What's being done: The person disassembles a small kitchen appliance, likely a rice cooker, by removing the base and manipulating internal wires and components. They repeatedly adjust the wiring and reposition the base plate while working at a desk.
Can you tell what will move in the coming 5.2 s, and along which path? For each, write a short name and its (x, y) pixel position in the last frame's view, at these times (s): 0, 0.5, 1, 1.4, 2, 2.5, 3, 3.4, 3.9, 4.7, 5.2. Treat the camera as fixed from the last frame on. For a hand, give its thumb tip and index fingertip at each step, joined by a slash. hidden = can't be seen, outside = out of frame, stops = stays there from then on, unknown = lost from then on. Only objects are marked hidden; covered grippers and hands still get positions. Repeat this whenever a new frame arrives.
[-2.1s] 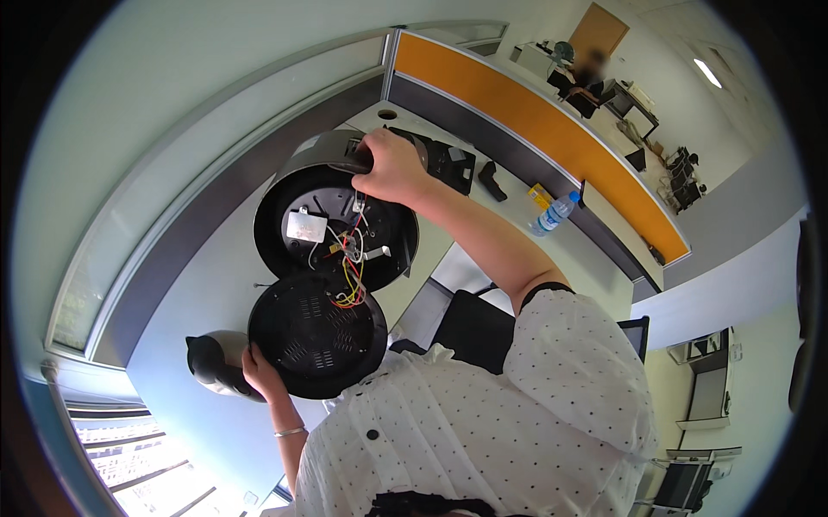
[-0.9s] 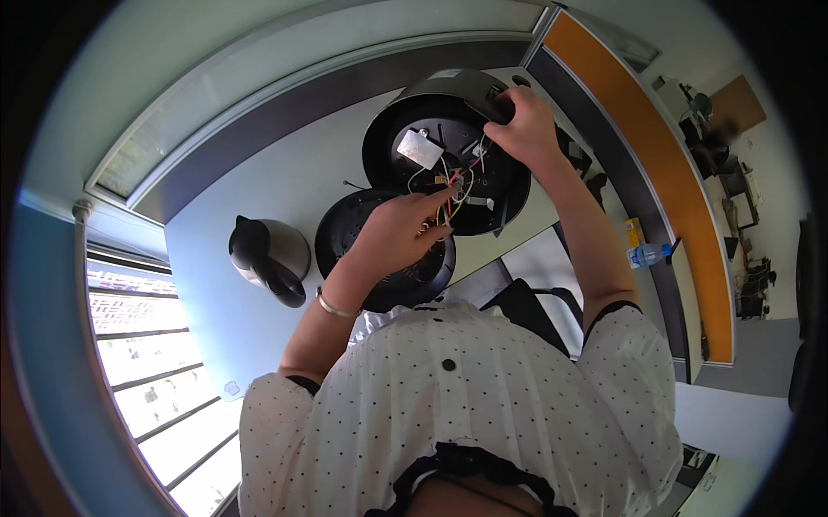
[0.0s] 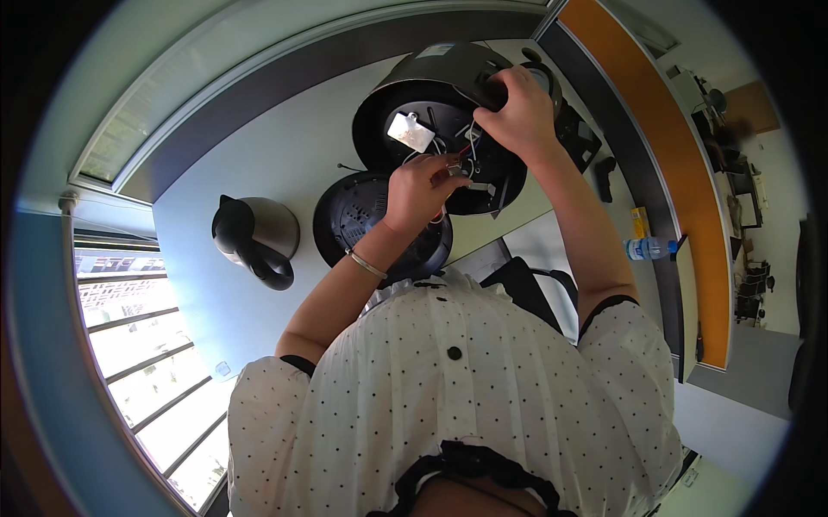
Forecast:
brown rice cooker body: (446, 127) (444, 131) (442, 128) (477, 124) (490, 126) (494, 124) (495, 127) (494, 127) (489, 117) (478, 134) (474, 130)
round black base plate: (382, 230) (382, 230) (382, 230) (382, 230) (382, 230) (382, 230) (382, 230) (382, 230) (382, 230) (408, 220) (405, 217)
bundle of colored wires: (446, 185) (451, 182) (442, 184) (430, 198) (430, 198) (430, 198) (446, 192) (455, 189) (466, 185) stops
left hand: (463, 183)/(453, 162) (476, 177)/(455, 169) (462, 190)/(448, 178) (381, 208)/(369, 191) (337, 212)/(314, 193) (435, 196)/(436, 171) (455, 189)/(452, 171) (453, 189)/(452, 173) (454, 194)/(453, 174) (355, 221)/(341, 213) (338, 214)/(334, 212)
right hand: (483, 106)/(494, 84) (483, 109)/(493, 87) (473, 124)/(483, 97) (474, 129)/(487, 109) (485, 128)/(497, 108) (478, 132)/(492, 112) (478, 139)/(490, 120) (477, 140)/(489, 122) (480, 138)/(490, 118) (515, 111)/(524, 94) (532, 93)/(539, 77)

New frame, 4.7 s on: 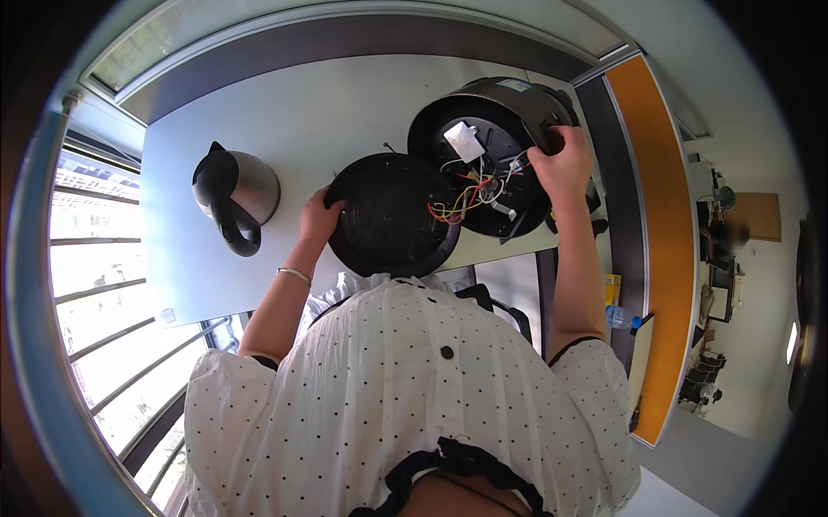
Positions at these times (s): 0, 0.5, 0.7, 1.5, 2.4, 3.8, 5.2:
brown rice cooker body: (492, 155) (490, 150) (490, 150) (485, 140) (502, 161) (485, 195) (464, 104)
round black base plate: (392, 216) (392, 212) (387, 210) (363, 211) (356, 226) stops
left hand: (340, 201)/(329, 188) (325, 189)/(321, 185) (318, 187)/(315, 182) (295, 188)/(296, 184) (405, 191)/(413, 155) (375, 212)/(382, 192) (519, 196)/(554, 135)
right hand: (536, 146)/(552, 133) (560, 135)/(573, 123) (571, 130)/(582, 118) (564, 120)/(583, 103) (587, 152)/(602, 141) (572, 204)/(598, 193) (528, 45)/(527, 18)

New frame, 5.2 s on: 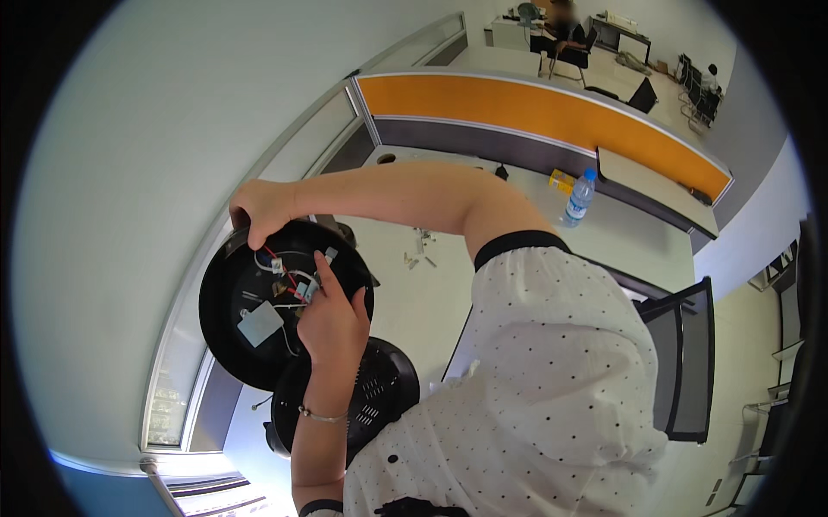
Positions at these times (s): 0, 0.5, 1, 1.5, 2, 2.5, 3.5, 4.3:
brown rice cooker body: (286, 300) (287, 295) (288, 306) (294, 295) (298, 292) (306, 284) (311, 285) (310, 294)
round black base plate: (345, 401) (345, 401) (345, 401) (345, 401) (340, 399) (338, 393) (341, 384) (352, 383)
left hand: (358, 294)/(315, 257) (355, 295)/(318, 260) (353, 296)/(320, 261) (298, 369)/(277, 356) (281, 413)/(253, 412) (280, 404)/(283, 403) (277, 388)/(282, 391) (295, 388)/(299, 394)
right hand: (257, 243)/(244, 229) (262, 243)/(247, 230) (258, 252)/(244, 240) (267, 245)/(254, 230) (282, 235)/(271, 219) (293, 227)/(286, 211) (294, 235)/(288, 216) (304, 273)/(294, 254)

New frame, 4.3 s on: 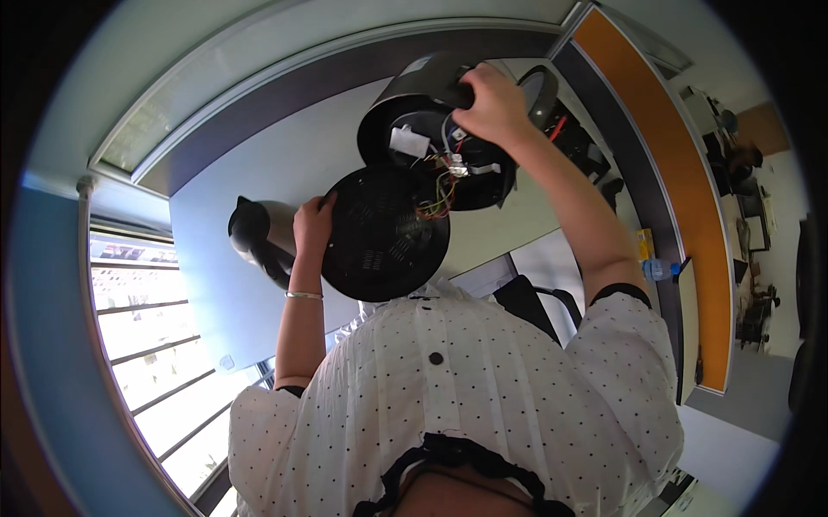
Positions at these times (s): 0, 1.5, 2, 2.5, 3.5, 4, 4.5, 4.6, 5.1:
brown rice cooker body: (440, 132) (436, 139) (418, 147) (423, 139) (443, 138) (432, 141) (437, 133) (426, 137) (444, 126)
left hand: (329, 198)/(323, 205) (336, 210)/(326, 212) (384, 191)/(378, 178) (415, 132)/(422, 134) (400, 139)/(409, 131) (376, 146)/(383, 137) (374, 135)/(385, 129) (375, 135)/(389, 129) (404, 131)/(416, 125)
right hand: (455, 111)/(460, 88) (422, 149)/(428, 133) (429, 146)/(432, 125) (427, 149)/(431, 127) (455, 103)/(464, 105) (440, 93)/(450, 105) (439, 102)/(449, 90) (431, 126)/(441, 102) (428, 160)/(434, 121)

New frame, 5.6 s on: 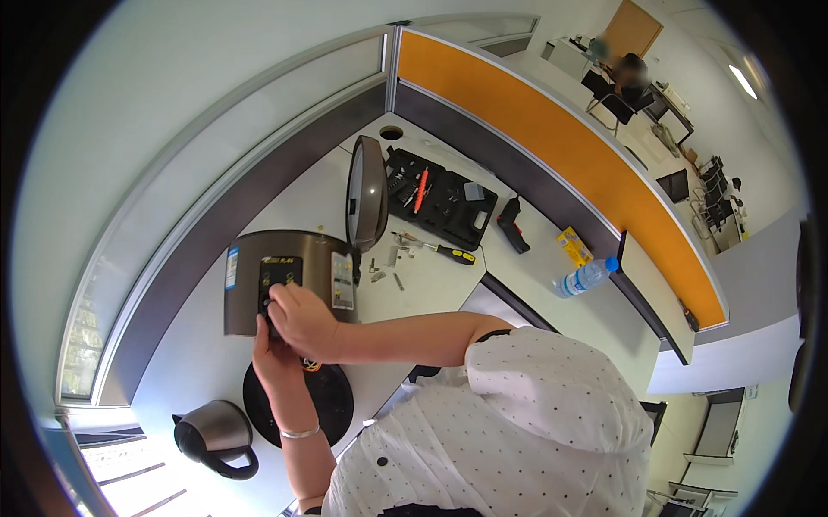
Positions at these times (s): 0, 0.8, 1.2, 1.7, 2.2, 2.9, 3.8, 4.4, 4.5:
brown rice cooker body: (290, 282) (274, 311) (280, 310) (292, 299) (287, 307) (284, 322) (298, 317) (303, 331) (307, 333)
left hand: (259, 319)/(269, 302) (383, 425)/(385, 414) (441, 409)/(441, 407) (446, 411)/(443, 406) (434, 414)/(431, 410) (411, 403)/(409, 399) (388, 387)/(382, 376) (308, 320)/(291, 312) (308, 322)/(304, 314)
right hand: (281, 326)/(279, 312) (303, 304)/(286, 296) (310, 297)/(292, 289) (321, 290)/(302, 280) (317, 296)/(299, 286) (307, 302)/(291, 293) (284, 295)/(277, 282) (309, 307)/(300, 302) (311, 309)/(304, 304)

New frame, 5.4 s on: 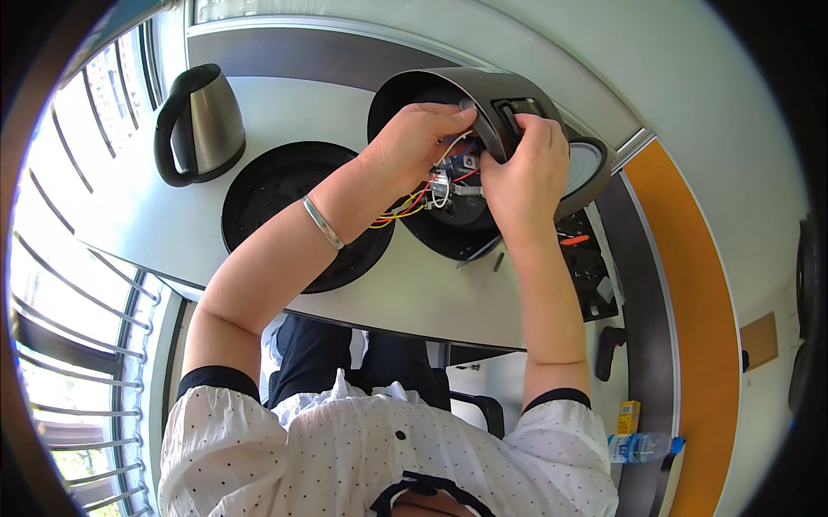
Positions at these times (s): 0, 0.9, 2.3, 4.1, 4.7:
brown rice cooker body: (466, 155) (475, 147) (450, 140) (452, 150) (454, 146)
bundle of colored wires: (414, 202) (414, 202) (414, 202) (432, 198) (428, 198)
left hand: (469, 106)/(487, 118) (480, 94)/(481, 101) (470, 89)/(475, 99) (434, 118)/(432, 124) (422, 111)/(422, 117)
right hand: (494, 148)/(517, 120) (488, 182)/(557, 130) (491, 134)/(507, 102) (503, 119)/(522, 103) (506, 120)/(525, 103)

